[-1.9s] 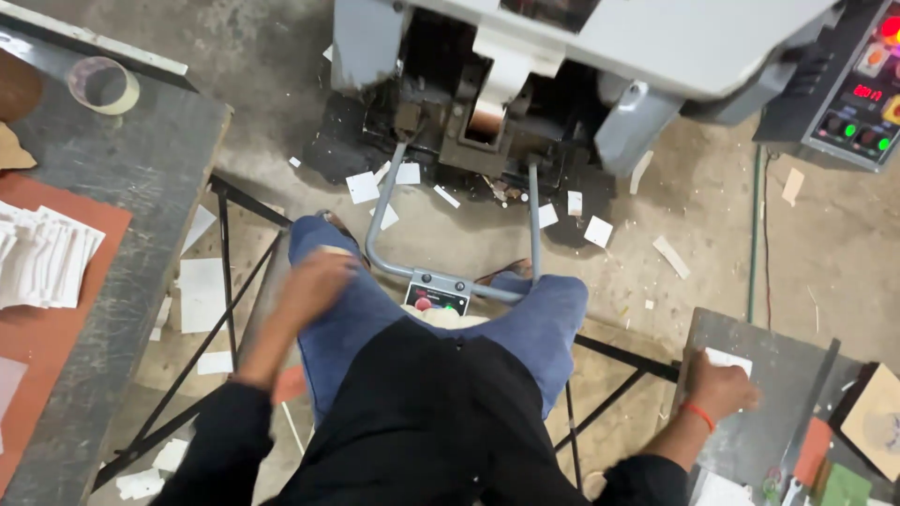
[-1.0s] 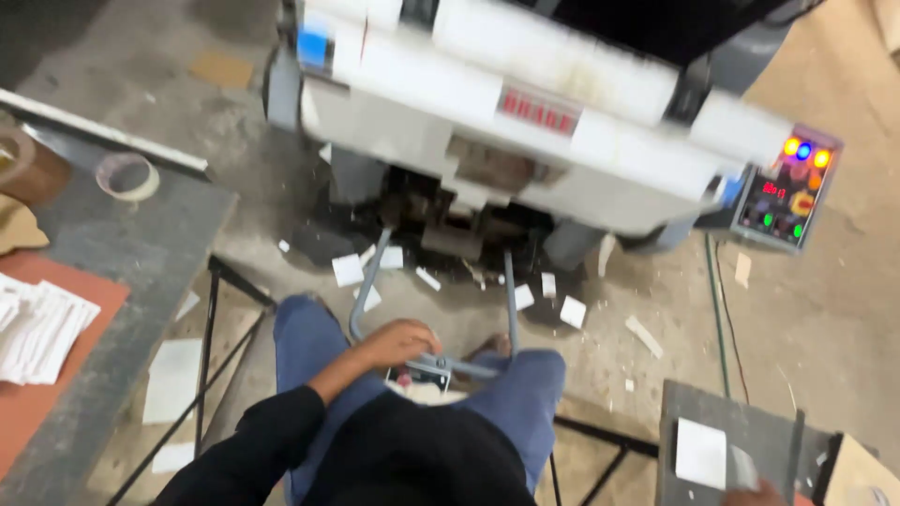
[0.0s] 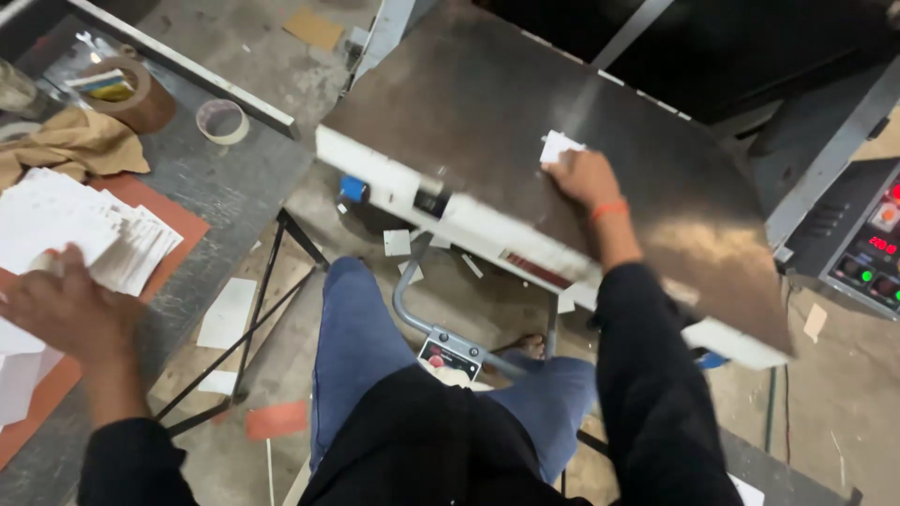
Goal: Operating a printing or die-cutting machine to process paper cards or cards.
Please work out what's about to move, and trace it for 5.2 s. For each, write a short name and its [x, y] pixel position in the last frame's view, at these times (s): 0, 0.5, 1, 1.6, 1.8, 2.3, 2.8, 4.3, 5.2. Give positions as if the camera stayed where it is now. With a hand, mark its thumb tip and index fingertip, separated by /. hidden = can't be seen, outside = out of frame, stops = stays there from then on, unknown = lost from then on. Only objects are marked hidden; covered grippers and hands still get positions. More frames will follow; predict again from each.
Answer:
white paper card: [561, 150] hidden hidden hidden [598, 156] [397, 260] [88, 232] hidden hidden
white paper card: [745, 493] [745, 493] outside [755, 394] [762, 341] [554, 200] hidden [623, 133] [89, 237]
white paper card: hidden hidden hidden [771, 500] [771, 500] [771, 500] [771, 500] [809, 430] [601, 123]
left hand: [107, 286]/[92, 267] [313, 295]/[315, 284] [440, 340]/[438, 334] [502, 336]/[505, 336] [598, 274]/[590, 270] [386, 287]/[394, 275] [117, 288]/[112, 267] [562, 336]/[559, 335] [105, 298]/[107, 277]
right hand: [549, 164]/[561, 159] [723, 391]/[726, 384] [714, 502]/outside unknown

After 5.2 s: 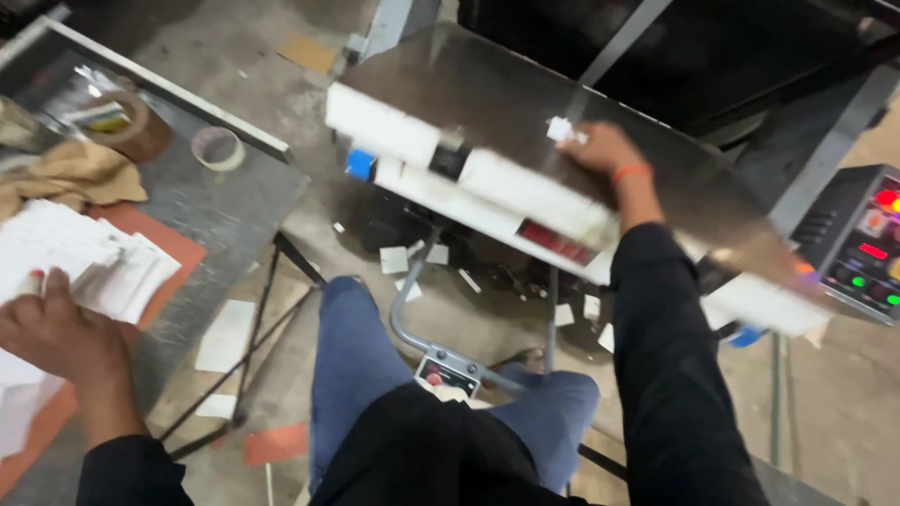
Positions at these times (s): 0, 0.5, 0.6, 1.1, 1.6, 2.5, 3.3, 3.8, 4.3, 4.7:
white paper card: [565, 132] hidden hidden hidden [585, 128] [85, 250] hidden hidden hidden hidden
white paper card: [737, 489] [737, 489] [771, 473] [741, 483] [790, 470] [567, 169] hidden hidden [568, 194] [437, 287]
white paper card: hidden hidden hidden hidden [715, 500] hidden [720, 483] outside [672, 282] [539, 219]
left hand: [68, 314]/[69, 293] [260, 268]/[262, 266] [370, 296]/[379, 285] [437, 320]/[438, 311] [499, 353]/[501, 348] [112, 294]/[99, 278] [442, 372]/[450, 366] [458, 339]/[460, 332] [579, 266]/[574, 250] [421, 313]/[440, 299]
right hand: [561, 142]/[573, 130] [696, 370]/[698, 363] [729, 429]/[740, 433] [726, 487]/[725, 503] [774, 497]/[772, 487] [559, 184]/[571, 178] [702, 484]/outside outside [679, 324]/[684, 303] [545, 245]/[536, 228]

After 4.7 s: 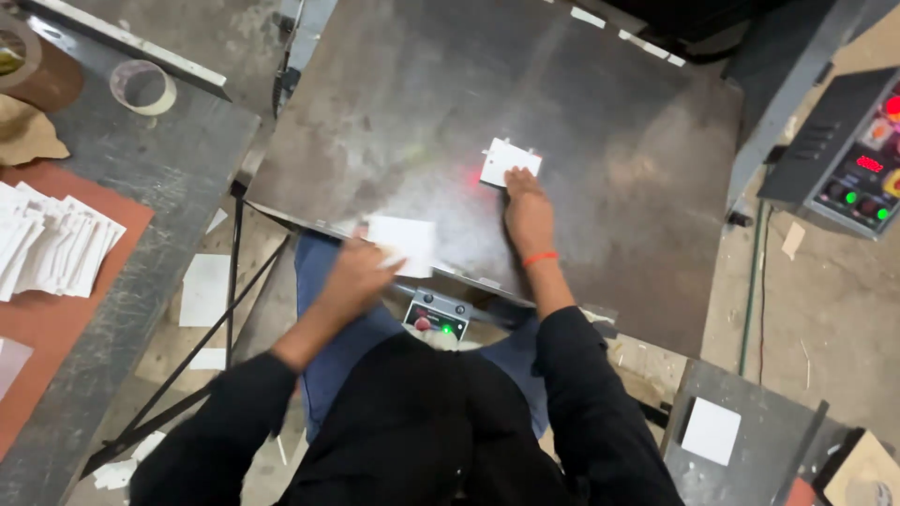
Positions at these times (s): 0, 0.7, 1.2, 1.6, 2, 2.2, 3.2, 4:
white paper card: [401, 246] outside hidden hidden hidden hidden hidden hidden
white paper card: [510, 164] hidden hidden hidden [561, 74] [532, 151] outside hidden
white paper card: [710, 430] [710, 430] [708, 423] [724, 445] [771, 307] [609, 201] hidden hidden
left hand: [387, 275]/[405, 259] [83, 291]/[76, 284] [421, 318]/[426, 304] [424, 284]/[426, 278] [541, 236]/[543, 233] [546, 212]/[549, 186] [59, 299]/[47, 293] [440, 304]/[439, 298]
right hand: [517, 193]/[507, 174] [657, 159]/[659, 145] [686, 418]/[702, 440] [697, 448]/[703, 455] [749, 342]/[753, 335] [606, 239]/[610, 214] [659, 184]/[659, 166] [717, 446]/[721, 459]

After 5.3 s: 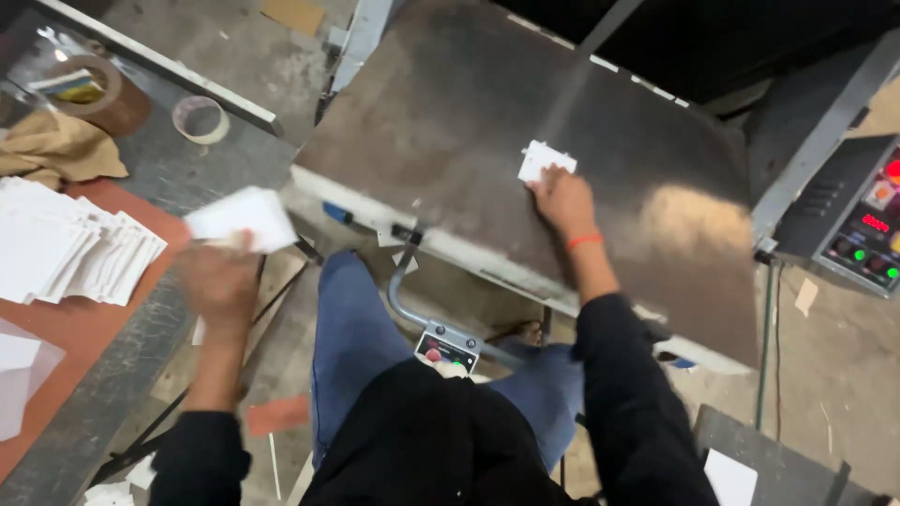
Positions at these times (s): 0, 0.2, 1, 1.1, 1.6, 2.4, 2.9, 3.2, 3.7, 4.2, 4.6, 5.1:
white paper card: [242, 221] [22, 235] hidden hidden hidden hidden hidden hidden hidden hidden hidden hidden
white paper card: [546, 164] [561, 104] hidden hidden hidden [403, 252] [48, 231] hidden hidden hidden hidden hidden
white paper card: [730, 478] [730, 478] [732, 472] [731, 477] [752, 475] [549, 185] hidden hidden hidden hidden [569, 191] [192, 230]
white paper card: hidden hidden hidden hidden hidden [752, 478] [752, 478] [765, 493] [765, 466] [825, 483] [628, 224] [571, 156]
left hand: [251, 253]/[248, 241] [65, 279]/[66, 253] [448, 316]/[453, 310] [457, 338]/[459, 331] [470, 323]/[474, 314] [379, 280]/[387, 266] [69, 293]/[49, 270] [308, 274]/[310, 261] [454, 324]/[453, 314] [477, 316]/[487, 319] [563, 255]/[564, 216] [188, 272]/[196, 252]
right hand: [538, 182]/[546, 168] [559, 113]/[572, 97] [705, 466]/[722, 489] [715, 471]/[725, 491] [755, 490]/[758, 484] [551, 211]/[542, 194] [649, 112]/[660, 93] [748, 438]/[758, 441] [740, 472]/[743, 482] [793, 498]/[795, 484] [615, 257]/[616, 235] [560, 172]/[563, 161]

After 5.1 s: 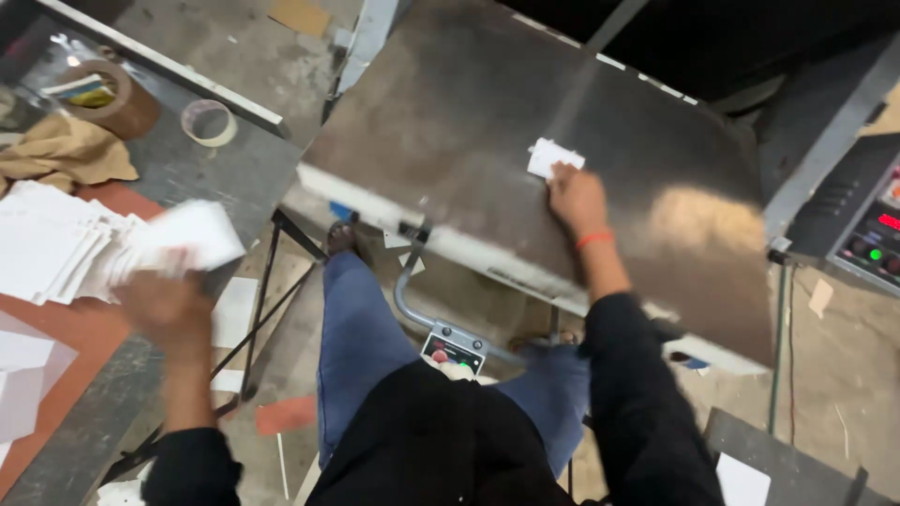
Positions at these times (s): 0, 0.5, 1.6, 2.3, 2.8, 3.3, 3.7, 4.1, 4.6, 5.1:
white paper card: [190, 236] [63, 234] hidden hidden hidden hidden hidden hidden hidden hidden
white paper card: [554, 160] hidden hidden [467, 259] [37, 234] hidden hidden hidden hidden hidden
white paper card: [742, 481] [742, 481] [826, 484] [551, 185] [598, 62] hidden hidden hidden [575, 182] [169, 210]
white paper card: hidden hidden [765, 475] [765, 475] [765, 475] [750, 466] [758, 483] [777, 478] [602, 204] [571, 163]
left hand: [186, 277]/[193, 257] [179, 283]/[170, 258] [472, 311]/[478, 308] [451, 296]/[468, 275] [72, 297]/[71, 275] [423, 334]/[420, 331] [451, 325]/[444, 317] [469, 316]/[473, 312] [568, 244]/[572, 200] [187, 248]/[180, 241]
right hand: [549, 177]/[553, 166] [715, 310]/[721, 295] outside/[794, 505] [548, 214]/[541, 197] [590, 102]/[606, 80] [715, 457]/[736, 484] [736, 484]/[738, 495] [780, 500]/[779, 500] [601, 241]/[605, 215] [562, 178]/[568, 170]

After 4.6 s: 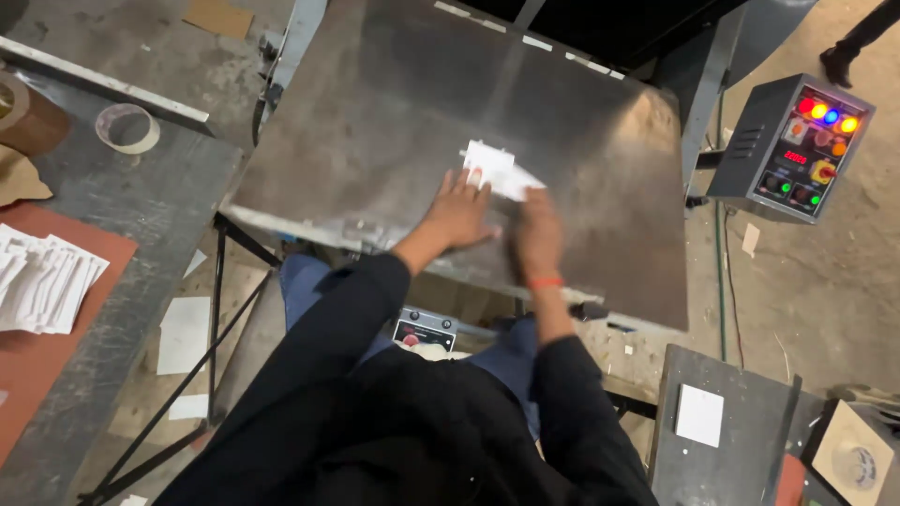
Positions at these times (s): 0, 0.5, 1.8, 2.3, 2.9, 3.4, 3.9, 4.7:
white paper card: [487, 164] [66, 251] hidden hidden hidden hidden hidden hidden
white paper card: [520, 183] [488, 147] hidden [519, 80] [325, 246] outside hidden hidden
white paper card: [699, 415] [699, 415] [715, 422] [725, 273] [481, 159] hidden hidden hidden
white paper card: hidden hidden hidden [706, 413] [706, 413] [706, 413] [708, 410] [782, 408]
left hand: [499, 226]/[497, 183] [95, 289]/[85, 282] [418, 318]/[420, 309] [483, 263]/[512, 220] [314, 276]/[319, 261] outside [421, 360]/[422, 354] [453, 308]/[461, 303]
right hand: [532, 218]/[532, 193] [488, 163]/[494, 154] [691, 424]/[703, 437] [717, 314]/[724, 293] [490, 185]/[482, 170] [558, 75]/[565, 52] [683, 419]/[707, 443] [768, 430]/[773, 414]

